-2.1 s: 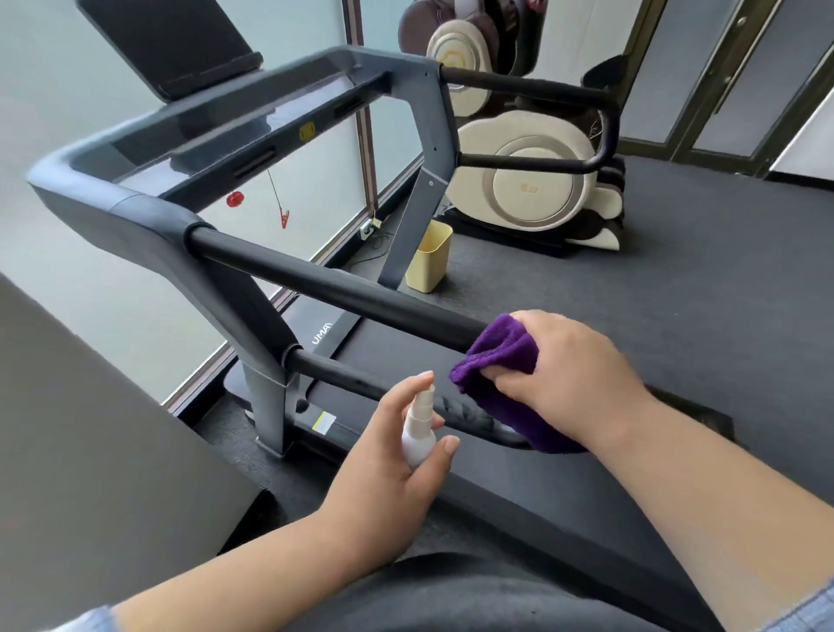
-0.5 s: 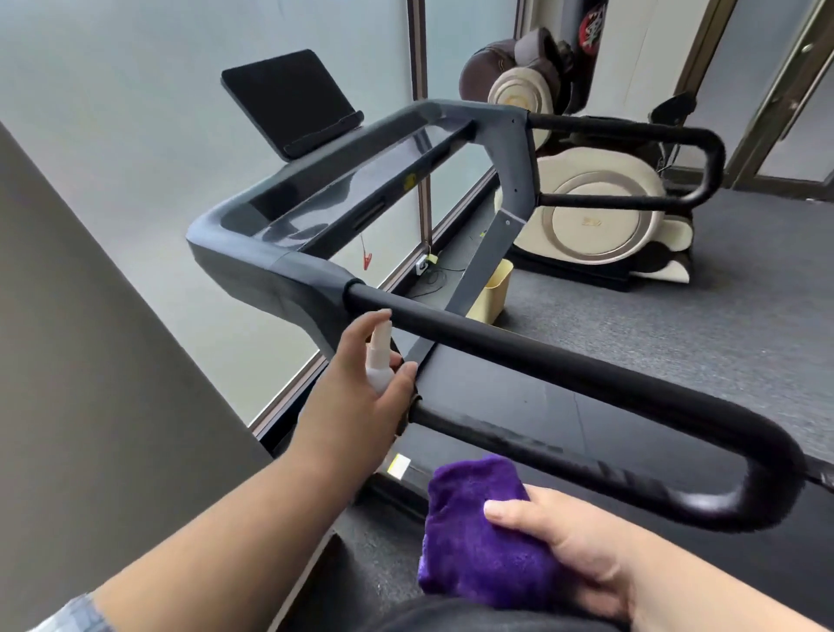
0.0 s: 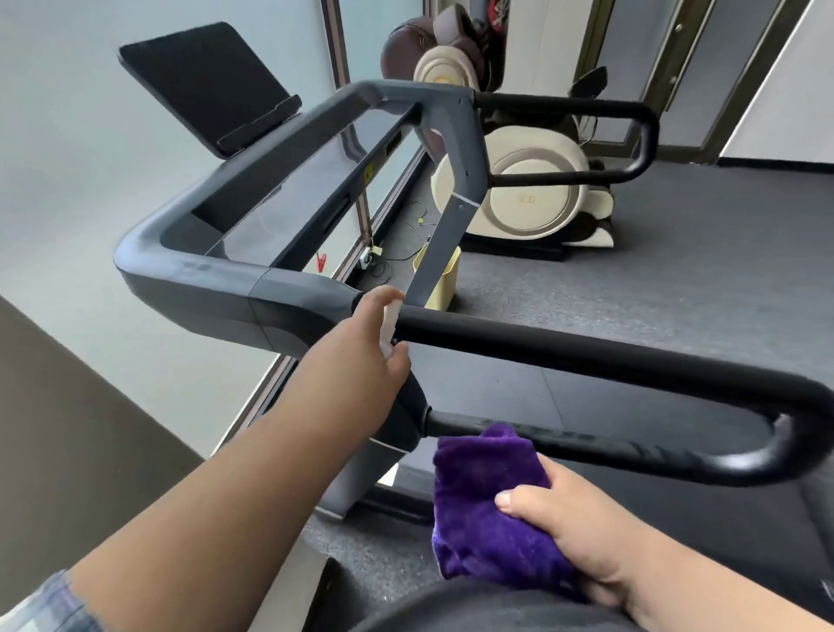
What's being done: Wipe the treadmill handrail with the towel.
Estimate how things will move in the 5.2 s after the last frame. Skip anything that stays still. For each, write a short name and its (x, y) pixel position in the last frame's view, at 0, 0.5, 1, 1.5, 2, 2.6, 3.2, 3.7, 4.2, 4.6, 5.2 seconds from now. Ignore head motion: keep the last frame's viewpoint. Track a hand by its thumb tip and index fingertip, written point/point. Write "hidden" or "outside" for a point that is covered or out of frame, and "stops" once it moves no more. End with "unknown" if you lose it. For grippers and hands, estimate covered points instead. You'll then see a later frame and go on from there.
purple towel: (490, 511) (511, 508) (653, 533) outside outside (778, 391) (560, 366) (444, 342) (424, 334) (366, 330) (367, 321)
small white spray bottle: (390, 328) (453, 331) (648, 351) (800, 391) outside (827, 514) (744, 502) (556, 469) (438, 426) (399, 414) (393, 429)
left hand: (400, 340)/(397, 291) (462, 344)/(467, 290) (649, 364)/(666, 312) (789, 405)/(808, 363) outside outside/(822, 449) (775, 508)/(742, 435) (578, 461)/(548, 396) (466, 424)/(443, 359) (430, 411)/(405, 348) (427, 427)/(401, 359)
right hand: (500, 511)/(477, 483) (524, 506)/(505, 470) (673, 533)/(635, 484) outside/(794, 532) outside (797, 440)/(787, 347) (582, 379)/(550, 325) (440, 362)/(457, 307) (435, 341)/(429, 324) (372, 335)/(363, 305) (353, 366)/(382, 279)

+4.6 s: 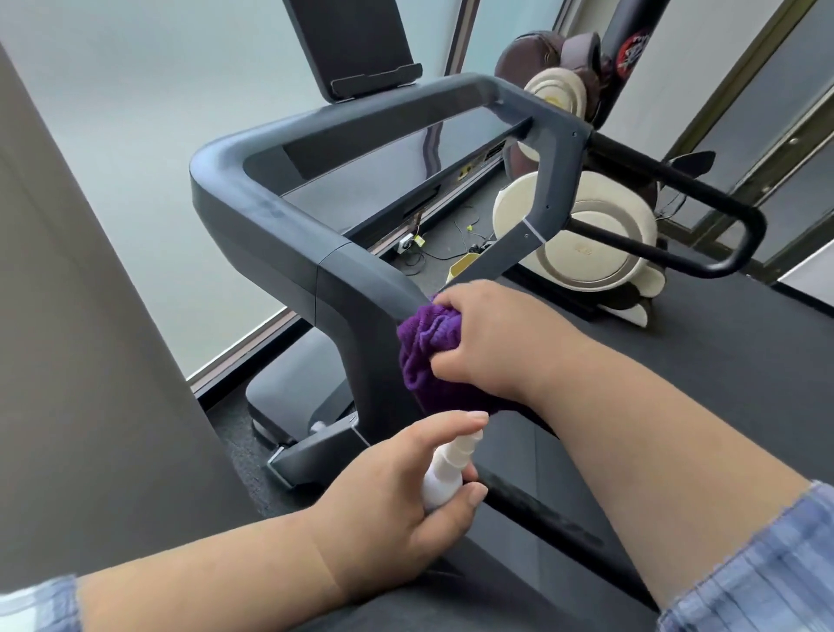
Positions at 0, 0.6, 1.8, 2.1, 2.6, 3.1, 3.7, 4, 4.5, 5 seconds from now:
purple towel: (427, 349) (431, 340) (485, 372) (419, 340) (498, 385) (645, 479) (803, 579) outside outside outside
small white spray bottle: (447, 472) (440, 491) (464, 530) (452, 527) outside outside outside outside outside outside
left hand: (478, 478)/(483, 403) (473, 498)/(481, 420) (492, 536)/(498, 457) (483, 535)/(490, 456) outside/(659, 563) outside outside outside outside outside
right hand: (435, 360)/(431, 319) (400, 383)/(461, 300) (492, 412)/(516, 373) (420, 363)/(447, 312) (500, 416)/(528, 371) (654, 513)/(675, 469) (803, 615)/(831, 566) outside outside/(813, 624) outside

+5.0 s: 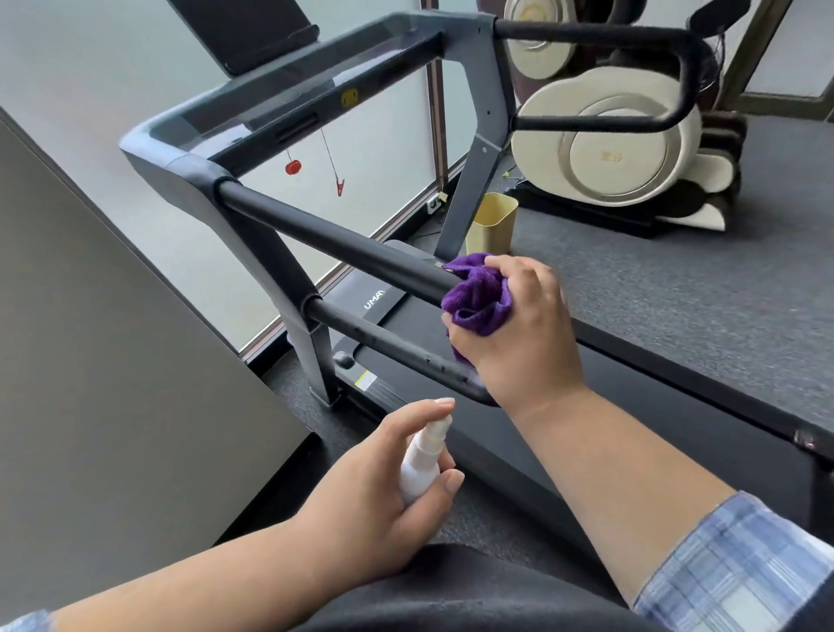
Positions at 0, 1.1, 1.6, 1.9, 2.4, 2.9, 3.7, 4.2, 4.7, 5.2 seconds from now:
purple towel: (476, 300) (491, 301) (379, 275) (321, 249) (237, 210) (236, 210) (387, 276) (480, 318) (511, 407) (479, 461)
small white spray bottle: (422, 461) (415, 435) (334, 367) (257, 322) (179, 282) (193, 291) (358, 383) (426, 455) (414, 482) (398, 459)
left hand: (454, 472)/(453, 400) (447, 448)/(443, 378) (365, 379)/(348, 315) (287, 330)/(266, 275) (209, 292)/(184, 240) (223, 307)/(199, 249) (394, 400)/(382, 330) (462, 469)/(456, 398) (449, 490)/(441, 420) (431, 475)/(422, 404)
right hand: (451, 316)/(486, 265) (453, 328)/(507, 270) (393, 271)/(397, 241) (337, 243)/(338, 220) (245, 209)/(253, 183) (257, 219)/(249, 178) (414, 284)/(404, 235) (465, 348)/(495, 281) (492, 406)/(509, 394) (464, 442)/(473, 424)

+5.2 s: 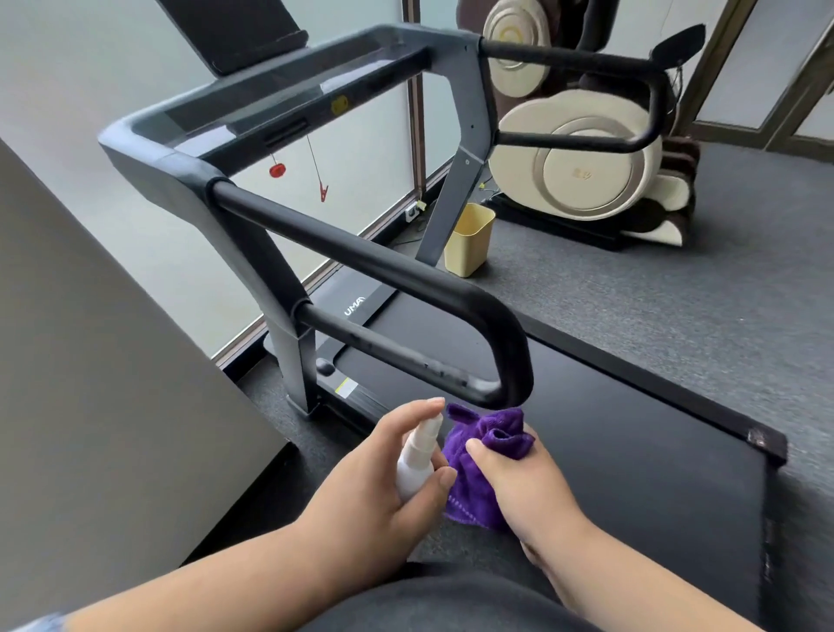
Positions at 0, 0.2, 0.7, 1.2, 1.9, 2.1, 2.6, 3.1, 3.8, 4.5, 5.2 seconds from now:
purple towel: (482, 463) (450, 455) (362, 385) (399, 341) (428, 373) (424, 372) (363, 341) (318, 330) (322, 329) (346, 334) (428, 358)
small white spray bottle: (417, 460) (379, 439) (294, 369) (352, 380) (356, 377) (348, 374) (321, 361) (266, 357) (248, 350) (283, 340) (323, 362)
left hand: (449, 475)/(441, 405) (409, 457)/(402, 388) (304, 387)/(321, 359) (351, 396)/(357, 382) (356, 387)/(369, 382) (352, 385)/(365, 376) (331, 371)/(338, 351) (274, 364)/(283, 351) (251, 355)/(264, 342) (288, 352)/(301, 335) (320, 378)/(340, 365)
right hand: (467, 444)/(475, 427) (435, 439)/(447, 410) (361, 378)/(367, 351) (384, 358)/(416, 305) (410, 395)/(433, 339) (414, 391)/(425, 344) (360, 365)/(371, 322) (313, 344)/(324, 299) (304, 339)/(334, 310) (356, 348)/(356, 322) (447, 386)/(435, 362)

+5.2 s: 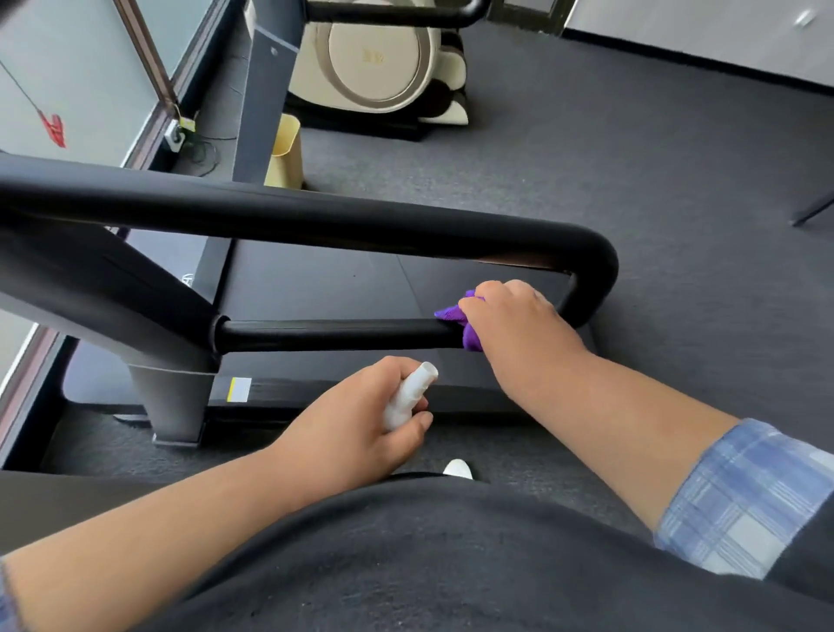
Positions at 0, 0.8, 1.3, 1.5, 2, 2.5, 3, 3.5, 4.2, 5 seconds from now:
purple towel: (465, 323) (389, 311) (477, 322) (451, 322) (431, 337) (277, 336) (314, 344) (231, 347) (465, 321) (451, 410)
small white spray bottle: (409, 396) (399, 405) (420, 397) (405, 395) (363, 388) (284, 426) (225, 454) (159, 507) (468, 402) (388, 437)
left hand: (428, 419)/(432, 388) (418, 429)/(418, 396) (442, 421)/(444, 388) (427, 416)/(428, 384) (386, 410)/(387, 380) (310, 440)/(305, 405) (257, 466)/(248, 432) (198, 524)/(195, 470) (487, 427)/(495, 385) (421, 438)/(405, 389)
right hand: (506, 343)/(480, 325) (400, 366)/(379, 309) (498, 352)/(475, 301) (446, 341)/(437, 289) (428, 375)/(425, 299) (284, 365)/(281, 303) (322, 371)/(311, 308) (242, 362)/(232, 309) (506, 360)/(469, 311) (456, 436)/(449, 367)

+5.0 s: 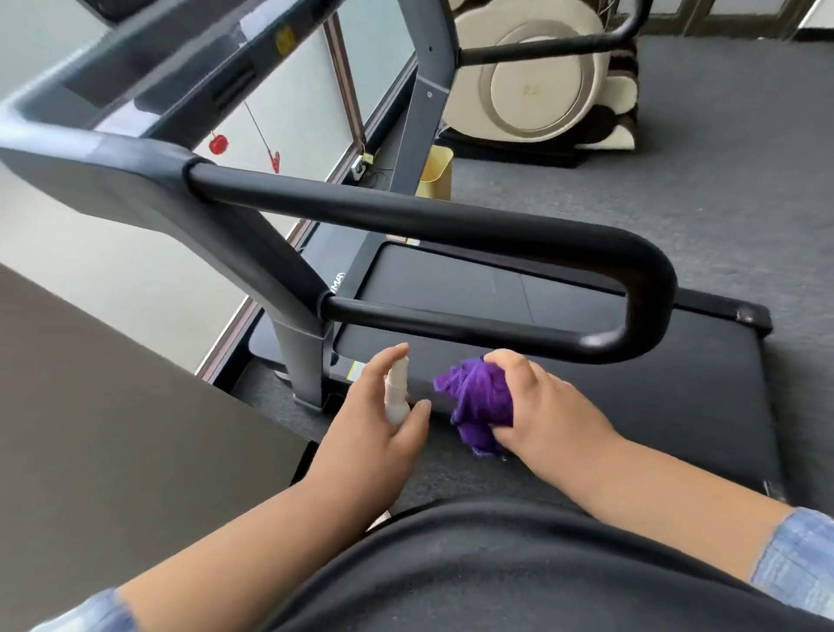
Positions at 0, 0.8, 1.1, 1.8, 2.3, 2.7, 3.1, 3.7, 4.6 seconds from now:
purple towel: (478, 400) (388, 402) (411, 406) (548, 431) (490, 322) (492, 334) (392, 320) (347, 311) (375, 318)
small white spray bottle: (396, 392) (335, 307) (364, 308) (475, 327) (378, 387) (370, 400) (317, 390) (258, 330) (243, 330)
left hand: (429, 406)/(416, 354) (330, 320)/(340, 285) (362, 320)/(372, 283) (483, 340)/(485, 296) (398, 395)/(389, 350) (394, 411)/(386, 365) (343, 402)/(335, 352) (272, 341)/(280, 298) (257, 345)/(269, 302)
right hand: (481, 427)/(483, 359) (382, 431)/(391, 366) (403, 439)/(418, 371) (531, 462)/(552, 386) (500, 349)/(504, 292) (487, 362)/(501, 308) (390, 344)/(394, 297) (342, 326)/(365, 301) (371, 313)/(384, 307)

